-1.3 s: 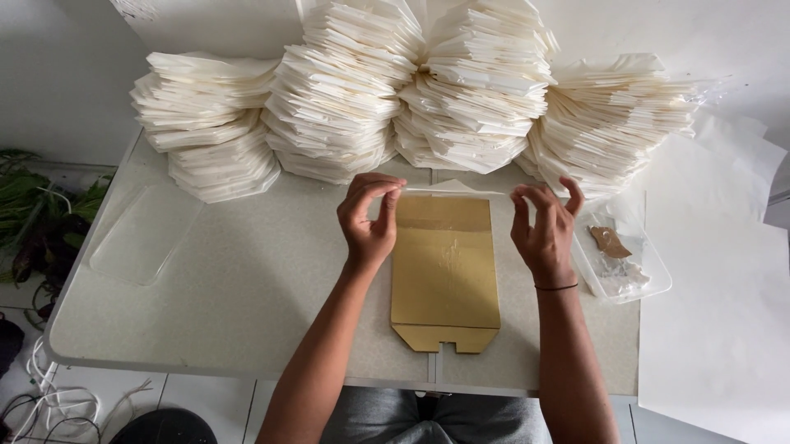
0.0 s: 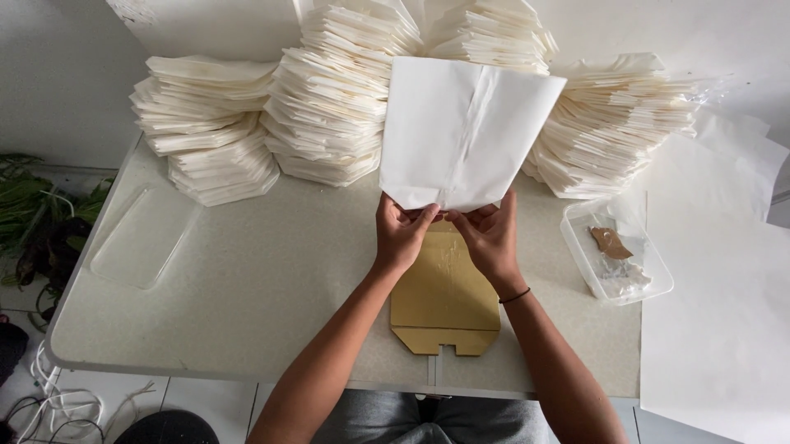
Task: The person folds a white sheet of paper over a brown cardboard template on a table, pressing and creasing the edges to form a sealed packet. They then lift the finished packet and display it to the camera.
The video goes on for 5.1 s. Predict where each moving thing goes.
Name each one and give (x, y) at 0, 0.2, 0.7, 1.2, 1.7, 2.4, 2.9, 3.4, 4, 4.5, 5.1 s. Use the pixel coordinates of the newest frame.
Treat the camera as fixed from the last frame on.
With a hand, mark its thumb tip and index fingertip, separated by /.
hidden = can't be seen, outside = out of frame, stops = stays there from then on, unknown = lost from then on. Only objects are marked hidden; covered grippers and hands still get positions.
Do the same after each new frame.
white folded paper packet: (463, 134) (460, 129) (465, 126) (482, 120) (484, 125) (470, 135) (444, 148) (443, 150) (461, 141) (457, 145) (443, 143)
left hand: (438, 205)/(414, 180) (442, 209)/(420, 185) (440, 206)/(418, 183) (421, 196)/(403, 179) (394, 181)/(380, 171) (432, 201)/(412, 184) (370, 173)/(349, 172) (343, 169)/(334, 173) (448, 222)/(436, 198) (431, 217)/(421, 183) (442, 222)/(422, 197)
right hand: (449, 214)/(486, 181) (450, 215)/(494, 177) (455, 210)/(502, 173) (464, 207)/(512, 171) (468, 208)/(511, 170) (450, 215)/(476, 190) (462, 231)/(478, 192) (462, 232)/(479, 191) (461, 223)/(491, 196) (497, 206)/(535, 170) (465, 211)/(494, 181)

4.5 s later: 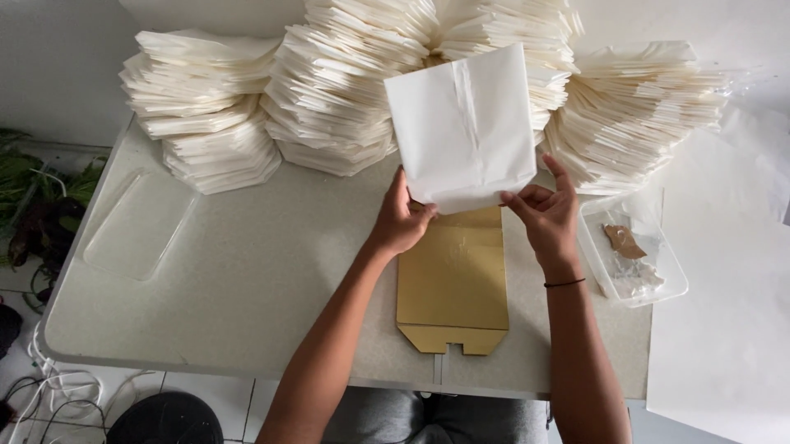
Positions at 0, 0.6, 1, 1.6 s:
white folded paper packet: (464, 130) (449, 127) (457, 134) (482, 142)
left hand: (434, 206)/(425, 170) (445, 211)/(425, 184) (441, 214)/(425, 183) (454, 228)/(450, 197)
right hand: (504, 196)/(546, 159) (470, 201)/(502, 169) (488, 193)/(515, 165) (514, 187)/(531, 166)

